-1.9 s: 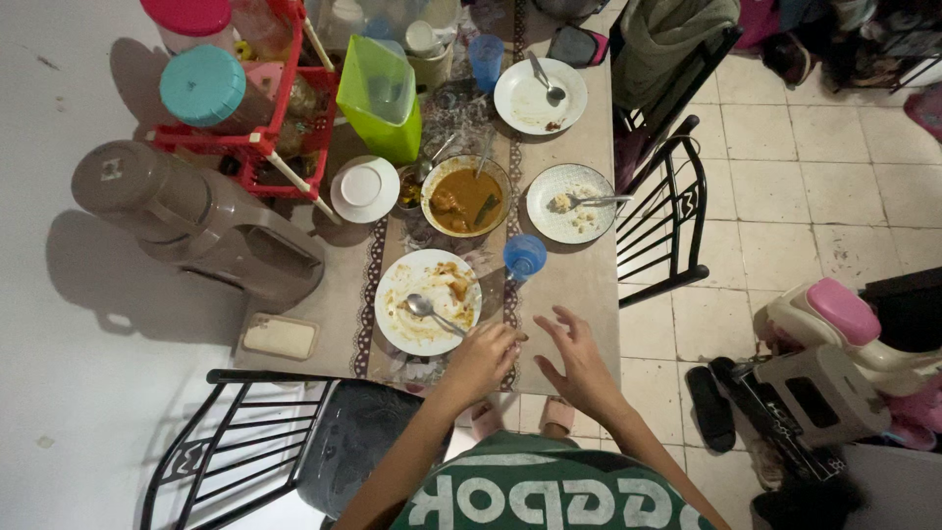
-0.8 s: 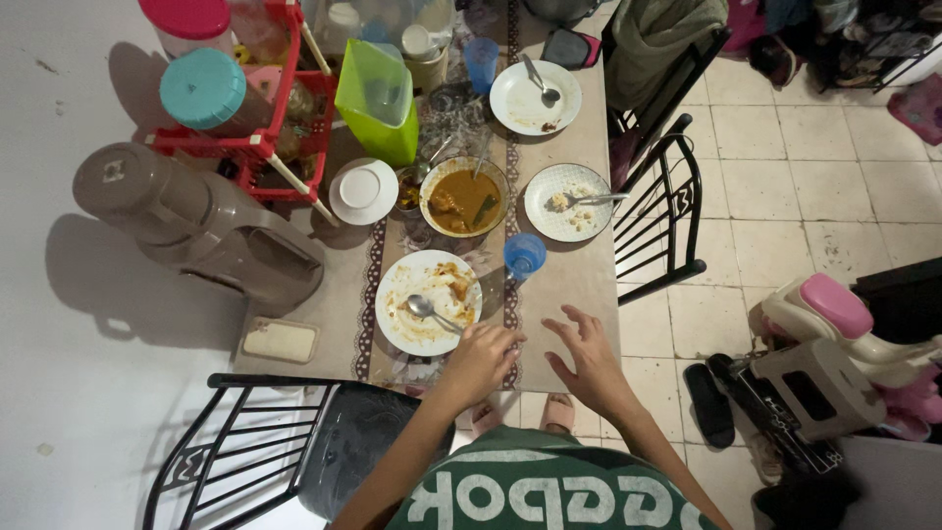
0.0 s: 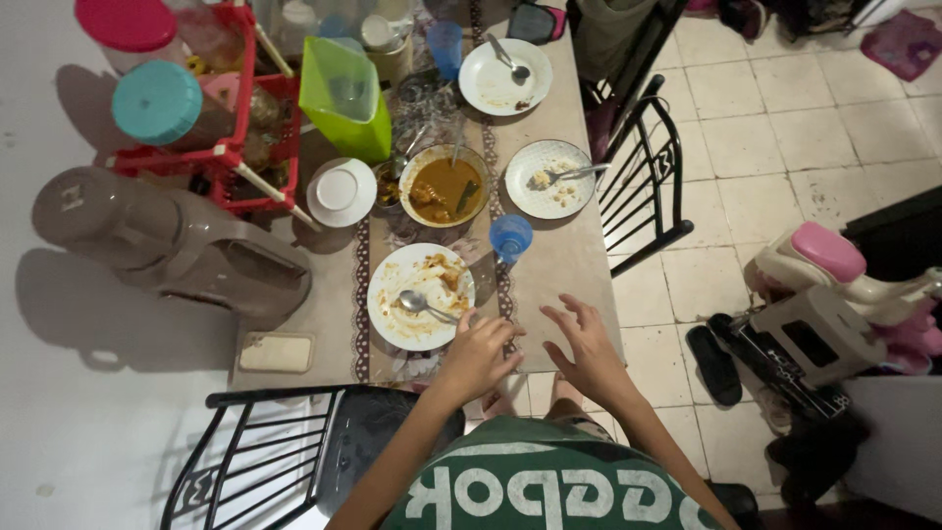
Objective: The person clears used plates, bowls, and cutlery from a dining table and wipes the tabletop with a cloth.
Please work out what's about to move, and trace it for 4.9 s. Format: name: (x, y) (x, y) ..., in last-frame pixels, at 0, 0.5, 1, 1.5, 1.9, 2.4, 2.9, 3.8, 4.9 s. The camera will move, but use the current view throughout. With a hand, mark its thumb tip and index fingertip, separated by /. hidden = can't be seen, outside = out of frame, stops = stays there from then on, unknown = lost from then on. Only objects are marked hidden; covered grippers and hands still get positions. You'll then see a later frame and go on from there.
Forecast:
black metal chair: (642, 181) (642, 181) (642, 181) (667, 190) (707, 197) (699, 202) stops
blue plastic cup: (509, 237) (509, 237) (509, 237) (509, 237) (509, 237) (485, 252) (474, 178) (426, 92) (426, 92)
white plate with curry stains: (421, 296) (421, 296) (421, 296) (421, 296) (421, 296) (421, 296) (408, 343) (480, 310) (510, 272)
left hand: (521, 357)/(521, 334) (568, 334)/(566, 279) (628, 237)/(631, 199) (618, 217)/(619, 206) (607, 219)/(600, 212) (456, 258)/(452, 251) (348, 347)/(352, 344) (432, 331)/(425, 318) (467, 296)/(462, 290)
right hand: (547, 346)/(542, 308) (607, 283)/(614, 246) (646, 183)/(655, 133) (734, 172)/(724, 142) (801, 163)/(801, 135) (494, 281)/(469, 224) (461, 189)/(466, 133) (423, 104)/(434, 57) (580, 191)/(584, 196)

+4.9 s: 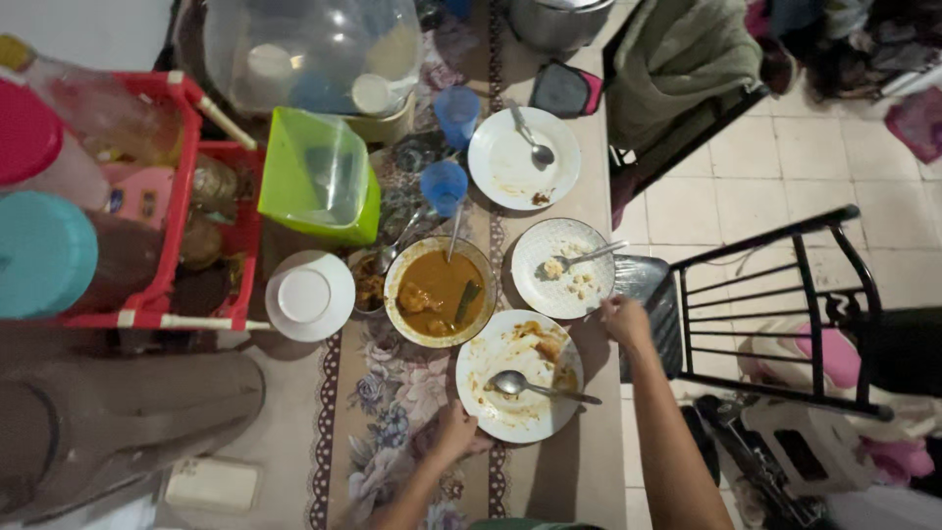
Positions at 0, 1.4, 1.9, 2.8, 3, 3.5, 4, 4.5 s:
black metal chair: (743, 317) (743, 317) (711, 311) (665, 252) stops
white plate with curry stains: (520, 375) (526, 334) stops
clear plastic dish rack lid: (313, 52) (313, 52) (313, 52) (313, 52) (313, 52) (313, 52) outside outside
left hand: (474, 412)/(468, 401) (586, 334)/(589, 316) (738, 352)/(741, 346) (657, 296)/(654, 291) (618, 248)/(615, 243) (444, 107)/(435, 106) (410, 73)/(403, 76) outside
right hand: (607, 301)/(609, 304) (686, 291)/(695, 278) (826, 298)/(822, 276) (865, 221)/(898, 195) (709, 214)/(709, 182) (535, 55)/(522, 40) (447, 7)/(443, 7) outside

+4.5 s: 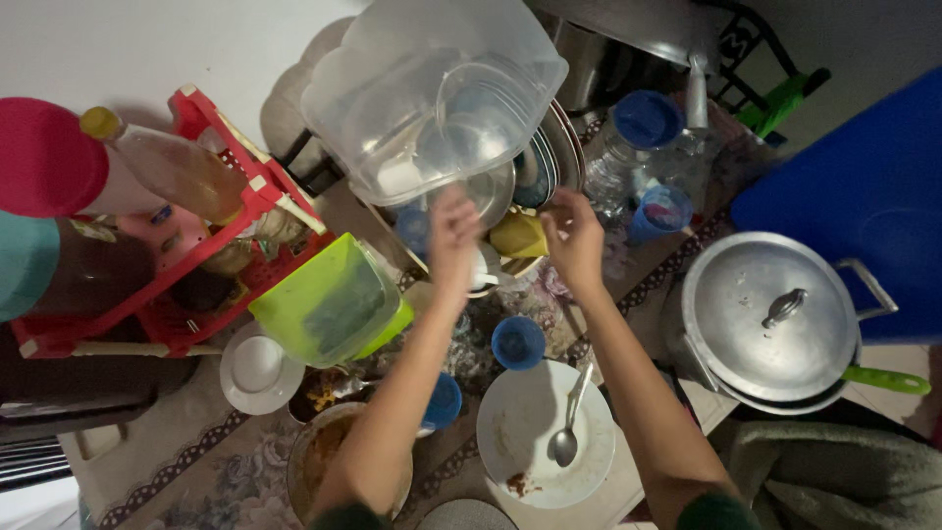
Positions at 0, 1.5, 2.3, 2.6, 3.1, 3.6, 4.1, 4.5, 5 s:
clean white plate: hidden (517, 186) (545, 424) outside outside outside outside outside outside
metal serving spoon: (381, 499) (381, 499) (381, 499) (381, 499) (381, 499) (404, 414) (398, 456) outside outside
left hand: (482, 218)/(461, 189) (493, 219)/(489, 222) (451, 340)/(485, 342) outside/(361, 516) outside outside outside outside outside
right hand: (545, 214)/(555, 194) (560, 228)/(567, 238) (617, 460)/(622, 511) outside (448, 508)/(449, 495) (431, 390)/(444, 398) (425, 425)/(429, 429) outside/(396, 523) outside

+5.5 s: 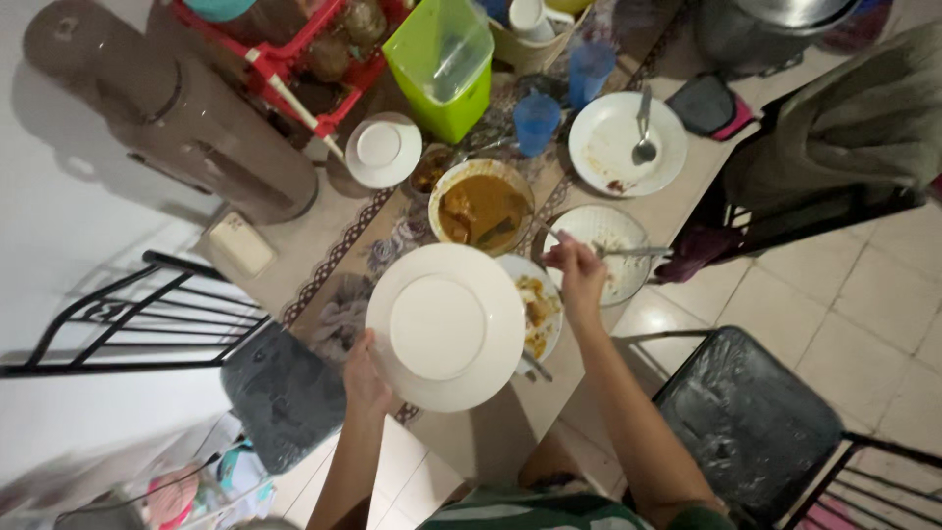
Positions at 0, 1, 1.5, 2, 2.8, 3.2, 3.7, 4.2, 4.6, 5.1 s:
clean white plate: (445, 327) (382, 275) (375, 275) (449, 249) (463, 222) (464, 225) (470, 220) (474, 218) (490, 212) (498, 208)
metal serving spoon: (548, 233) (493, 225) (498, 230) (499, 236) (512, 181) (516, 194) (501, 314) stops
patterned plate with rice scraps: (599, 256) (599, 256) (599, 256) (599, 256) (599, 256) (599, 256) (599, 256) (573, 262) (581, 280) (584, 274)
left hand: (368, 334)/(380, 324) (315, 270)/(331, 265) (307, 267)/(326, 263) (387, 233)/(398, 233) (447, 233)/(408, 224) (431, 230)/(416, 237) (441, 230)/(426, 239) (444, 228)/(431, 237) (463, 222)/(450, 232) (451, 243)/(429, 238)
right hand: (569, 244)/(561, 234) (511, 268)/(511, 241) (514, 257)/(516, 261) (511, 259)/(506, 265) (518, 221)/(519, 222) (533, 243)/(532, 244) (523, 356)/(536, 352) (590, 311)/(588, 312) (607, 322)/(608, 320) (609, 332)/(636, 333)

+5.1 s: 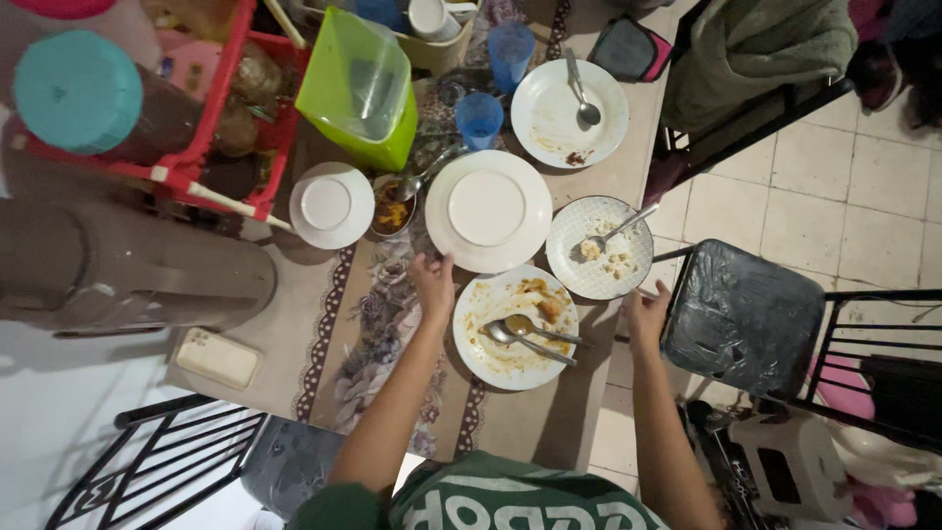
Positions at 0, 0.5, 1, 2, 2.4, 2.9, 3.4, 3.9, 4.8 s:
stainless steel bowl: hidden hidden outside outside outside outside outside outside (508, 250)
left hand: (450, 257)/(422, 256) (457, 317)/(415, 293) (673, 305)/(661, 290) (679, 116)/(673, 110) (599, 10)/(599, 1) outside outside (478, 68)/(458, 66) (460, 315)/(456, 309)
right hand: (633, 289)/(657, 280) (615, 324)/(622, 309) (733, 303)/(726, 297) (722, 115)/(708, 110) (644, 12)/outside outside outside outside (544, 172)/(518, 180)

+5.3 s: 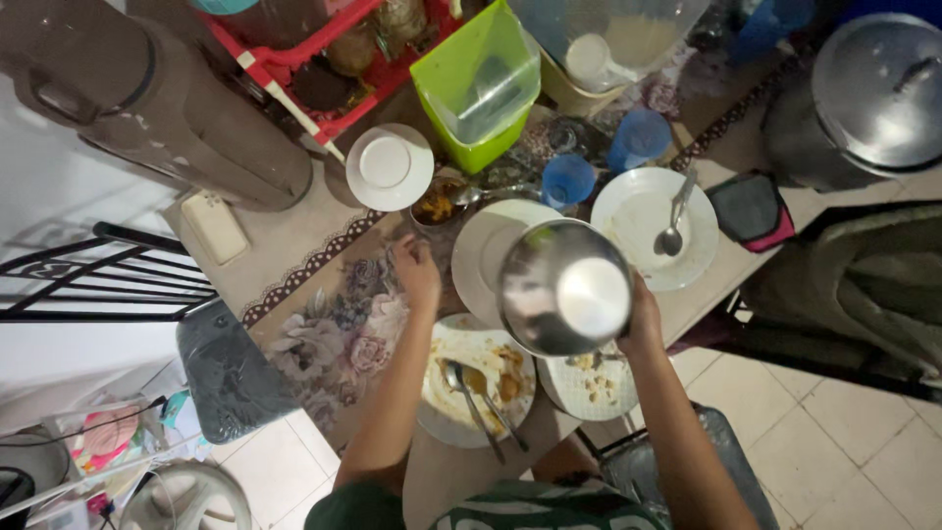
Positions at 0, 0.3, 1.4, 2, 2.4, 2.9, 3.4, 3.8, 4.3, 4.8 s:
stainless steel bowl: (567, 287) (568, 315) (648, 319) (647, 344) (617, 304) (543, 276) (596, 279) (631, 268) (552, 266) (527, 268)
metal spoon: (493, 191) (490, 192) (561, 322) (584, 341) (600, 355) stops
small metal bowl of chili paste: (437, 203) (437, 203) (437, 203) (437, 203) (437, 203) (444, 200) (409, 243) (521, 259) hidden hidden
left hand: (428, 242)/(428, 239) (477, 219)/(478, 215) (535, 328)/(533, 321) (602, 359)/(597, 341) (436, 259)/(431, 251) (419, 213)/(414, 215) (388, 264)/(377, 257) (493, 269)/(487, 258) (488, 259)/(472, 248) (510, 268)/(467, 255)
right hand: (638, 273)/(616, 270) (624, 269)/(605, 266) (716, 321)/(701, 315) (713, 343)/(706, 339) (686, 295)/(673, 289) (608, 252)/(601, 254) (658, 268)/(648, 266) (701, 263)/(691, 260) (615, 240)/(605, 242) (565, 241)/(567, 235)

